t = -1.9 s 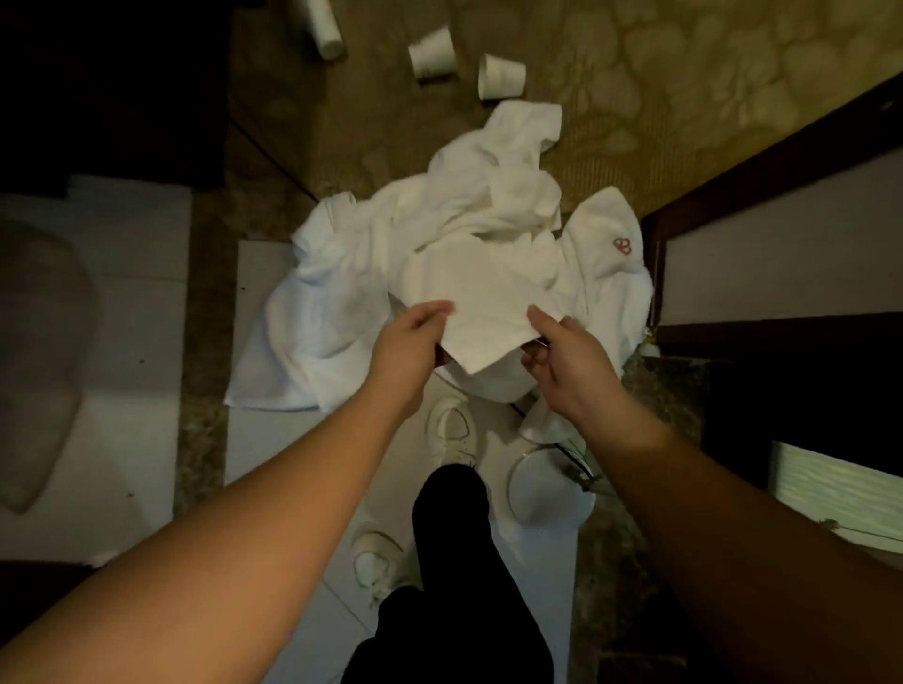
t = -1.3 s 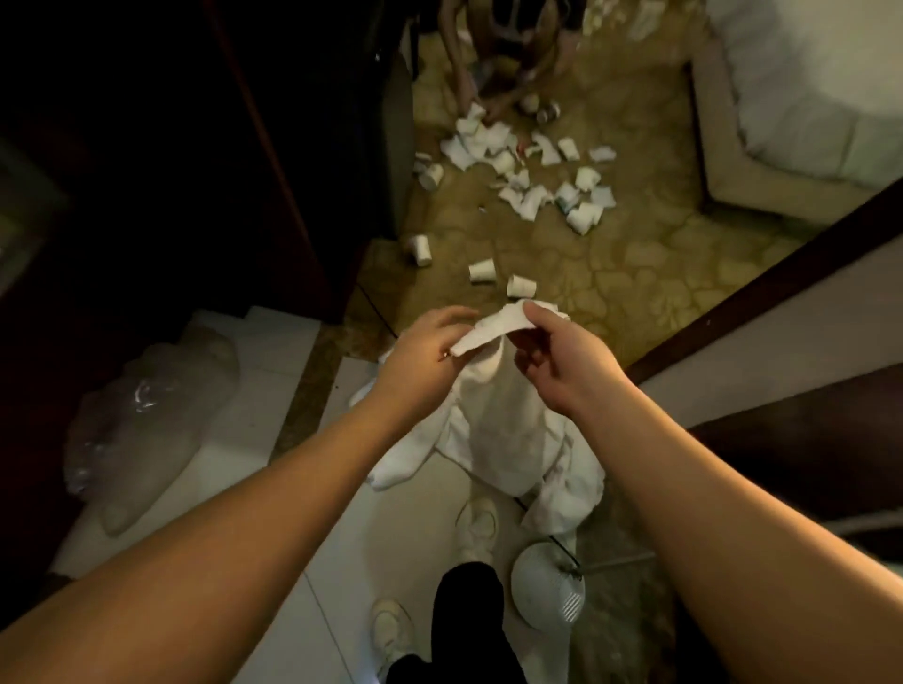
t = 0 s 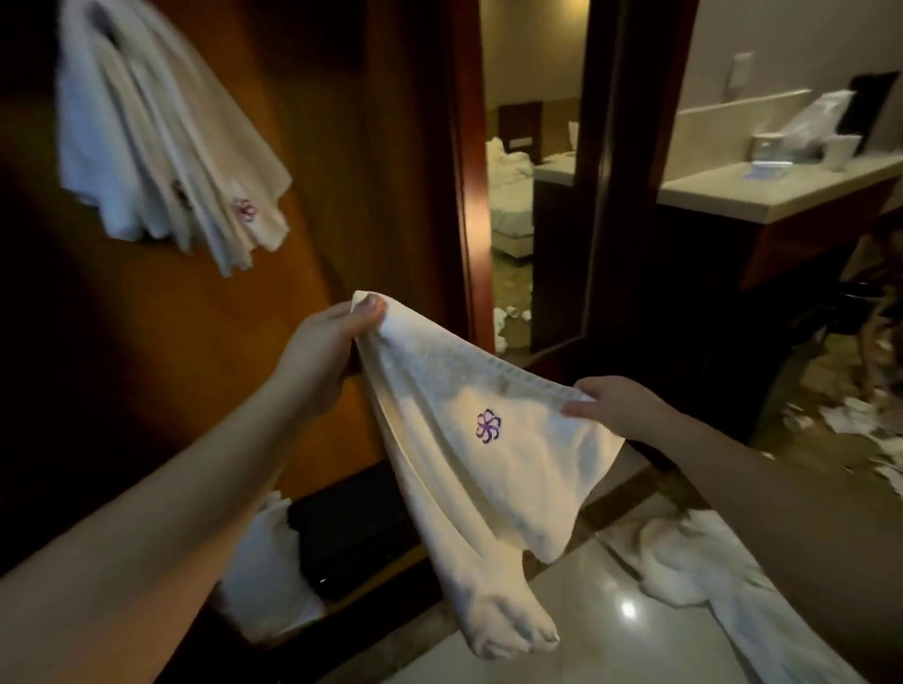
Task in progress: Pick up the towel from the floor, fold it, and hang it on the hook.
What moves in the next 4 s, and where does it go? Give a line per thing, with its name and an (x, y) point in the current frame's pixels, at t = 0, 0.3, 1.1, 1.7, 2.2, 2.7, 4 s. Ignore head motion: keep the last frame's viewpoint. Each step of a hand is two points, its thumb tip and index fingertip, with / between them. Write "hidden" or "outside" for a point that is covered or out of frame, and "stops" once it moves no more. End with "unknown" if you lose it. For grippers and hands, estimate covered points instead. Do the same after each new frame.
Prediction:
white towel with purple flower: (473, 458) (302, 518) outside outside outside outside outside
left hand: (378, 304)/(389, 313) (150, 336)/(183, 346) outside outside outside outside outside
right hand: (556, 405)/(570, 399) (474, 394)/(483, 402) outside outside (25, 456)/(69, 444) outside/(24, 374) outside

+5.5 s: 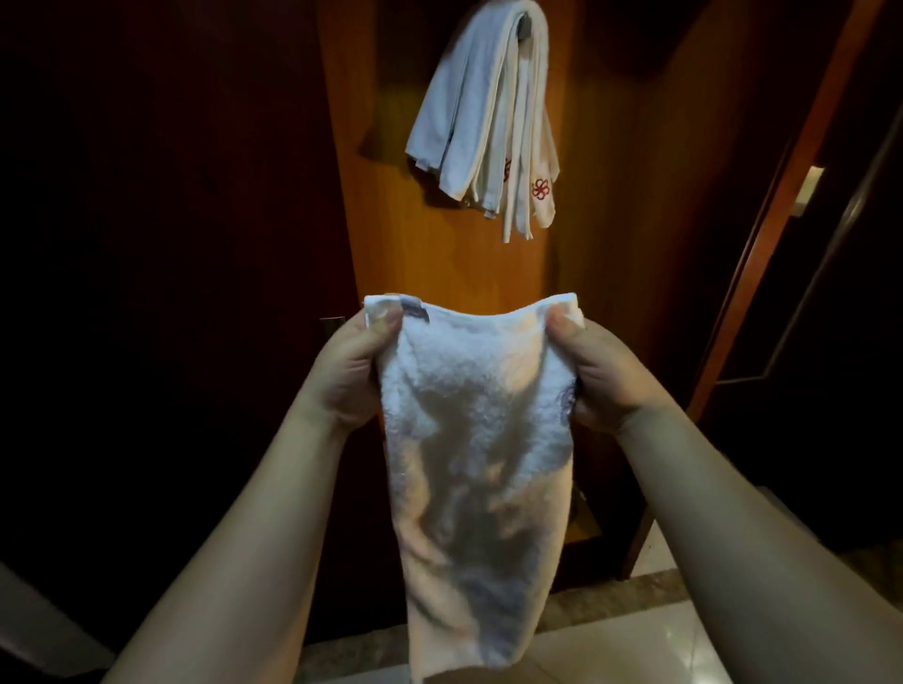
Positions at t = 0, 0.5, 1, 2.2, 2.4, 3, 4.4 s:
white towel with purple flower: (477, 479) (482, 464) (487, 445) (519, 446) (519, 456) (516, 429) (509, 401)

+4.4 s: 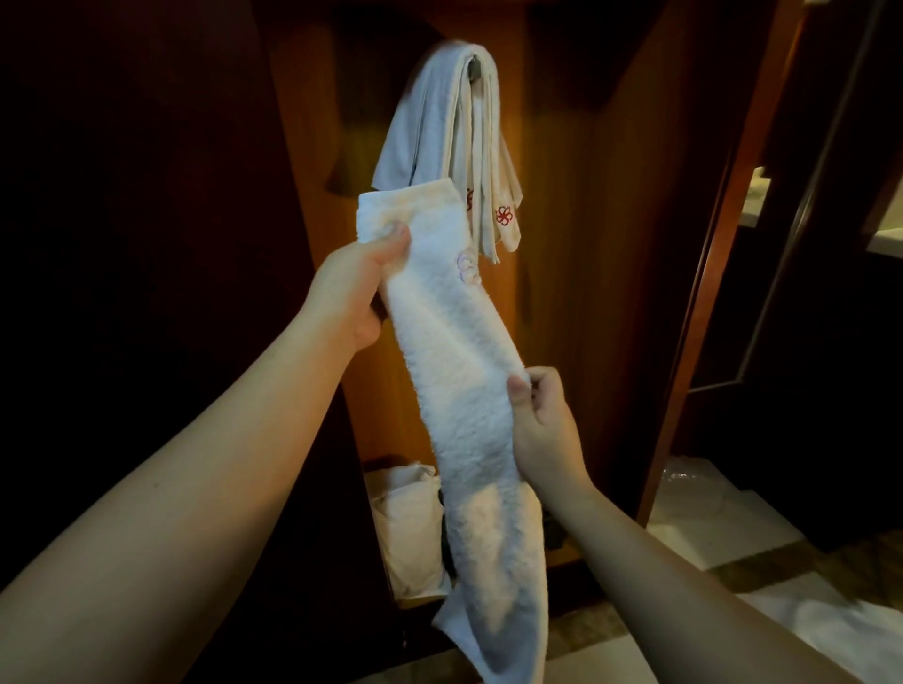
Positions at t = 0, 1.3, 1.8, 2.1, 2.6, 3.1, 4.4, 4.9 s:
white towel with purple flower: (473, 430) (488, 475) (538, 407) (522, 354) (559, 345) (555, 314) (540, 292) (493, 233)
left hand: (411, 231)/(417, 237) (432, 276)/(420, 287) (504, 420)/(487, 406) (492, 446)/(482, 421) (397, 415)/(399, 413) (395, 377)/(397, 352) (427, 464)/(416, 439) (483, 332)/(526, 321)
right hand: (510, 372)/(508, 385) (500, 495)/(487, 505) (547, 355)/(519, 369) (547, 304)/(532, 317) (630, 274)/(619, 297) (657, 253)/(642, 276) (614, 242)/(575, 252) (528, 180)/(506, 218)

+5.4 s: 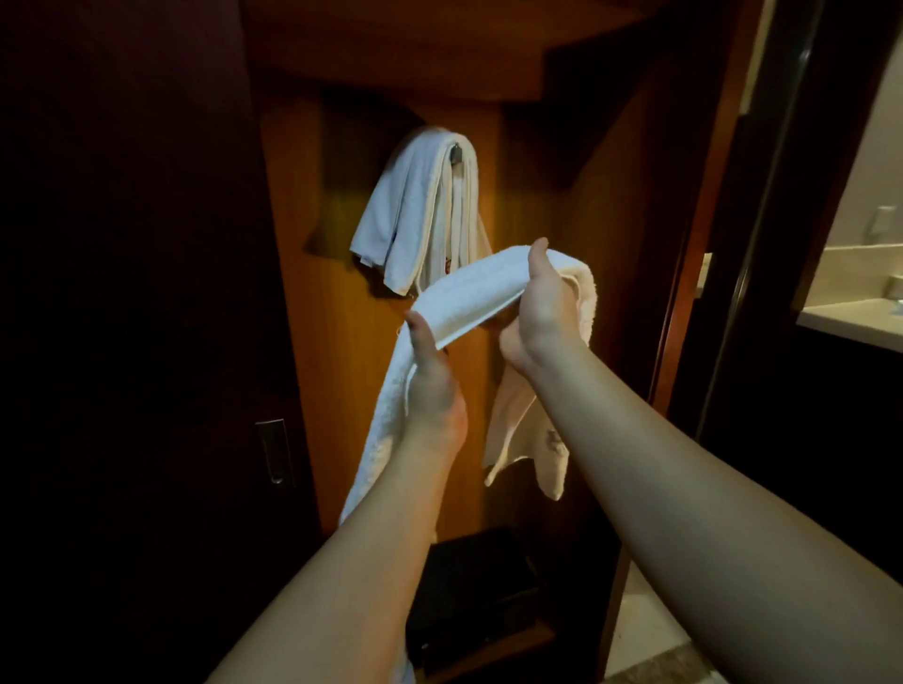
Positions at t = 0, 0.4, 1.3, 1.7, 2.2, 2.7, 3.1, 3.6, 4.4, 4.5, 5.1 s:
white towel with purple flower: (487, 282) (475, 248) (474, 108) (460, 115) (454, 120) (453, 126) (455, 125) (459, 126) (425, 292) (425, 292) hidden
left hand: (409, 298)/(438, 300) (405, 255)/(423, 256) (429, 90)/(426, 125) (416, 99)/(438, 134) (404, 110)/(423, 146) (421, 162)/(424, 174) (403, 203)/(408, 216) (407, 269)/(409, 279) (488, 505)/(477, 470) (515, 542)/(500, 506) (738, 657)/(713, 635)
right hand: (533, 243)/(514, 270) (546, 250)/(536, 265) (519, 96)/(509, 124) (491, 98)/(486, 129) (487, 104)/(479, 137) (477, 161)/(464, 180) (482, 183)/(469, 193) (481, 256)/(480, 270) (558, 519)/(560, 486) (584, 564)/(588, 528) outside

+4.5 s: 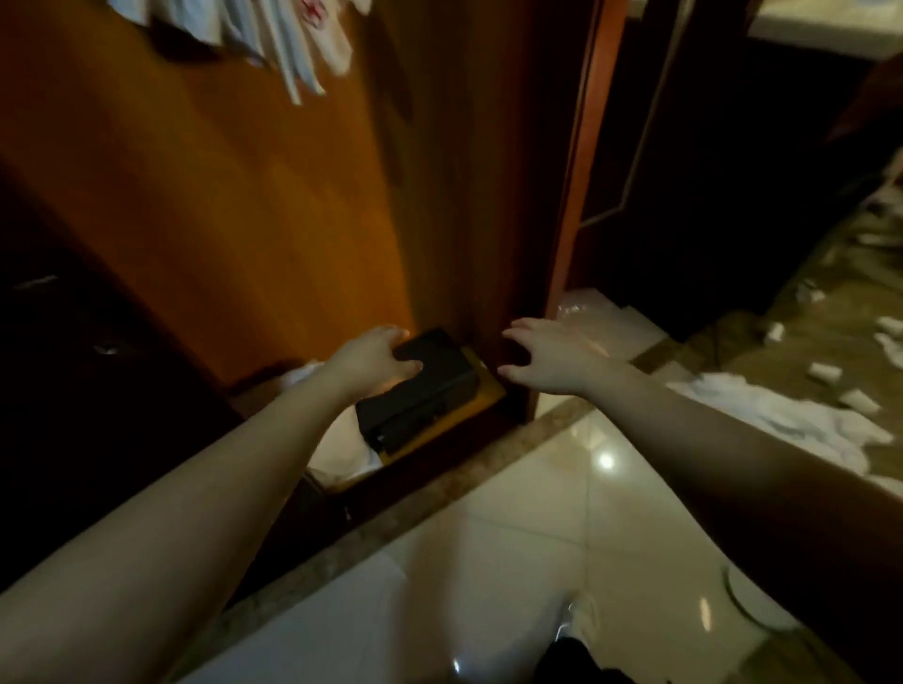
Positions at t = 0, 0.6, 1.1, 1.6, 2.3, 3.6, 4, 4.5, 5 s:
white towel with red flower: hidden hidden (755, 404) (755, 404) (755, 404) (754, 328) (747, 294) (752, 278) (773, 273)
left hand: (420, 360)/(403, 324) (640, 404)/(621, 390) (717, 391)/(704, 391) (715, 375)/(711, 379) (737, 411)/(731, 410) (770, 311)/(771, 315) (758, 243)/(765, 242) (732, 215)/(737, 221) (758, 190)/(744, 182)
right hand: (495, 366)/(502, 327) (701, 457)/(708, 450) (795, 450)/(803, 456) (779, 415)/(786, 426) (750, 414)/(752, 425) (774, 348)/(775, 347) (798, 356)/(805, 359) (827, 280)/(824, 288) (833, 116)/(805, 141)

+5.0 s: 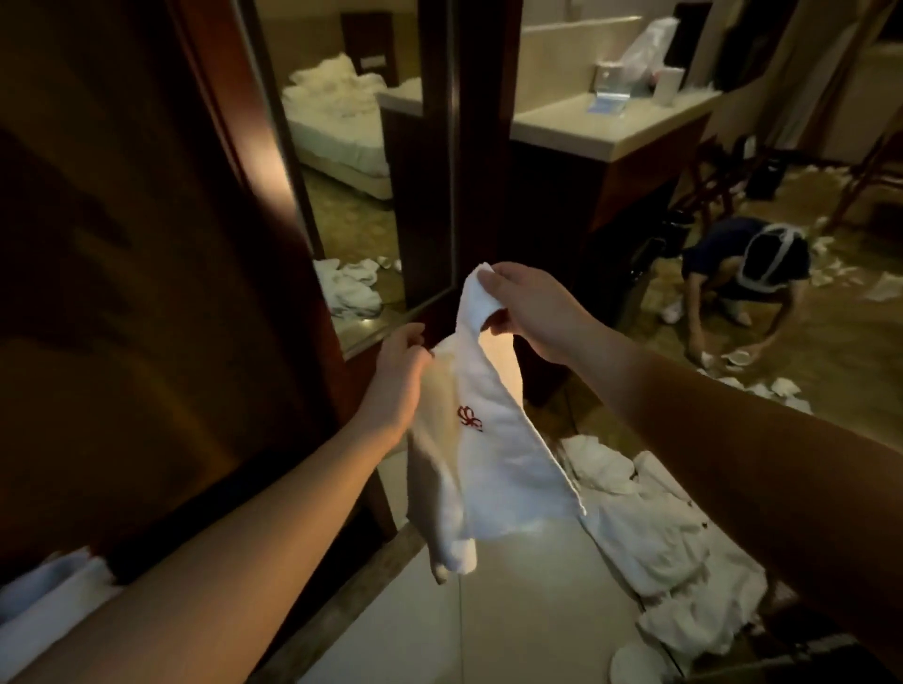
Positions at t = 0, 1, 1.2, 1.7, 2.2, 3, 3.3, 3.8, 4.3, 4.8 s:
white towel with red flower: (480, 437) outside outside outside outside hidden hidden hidden outside outside
left hand: (437, 349)/(436, 331) outside outside unknown
right hand: (481, 270)/(472, 290) (86, 428)/(111, 388) (16, 449)/(13, 420) outside outside unknown

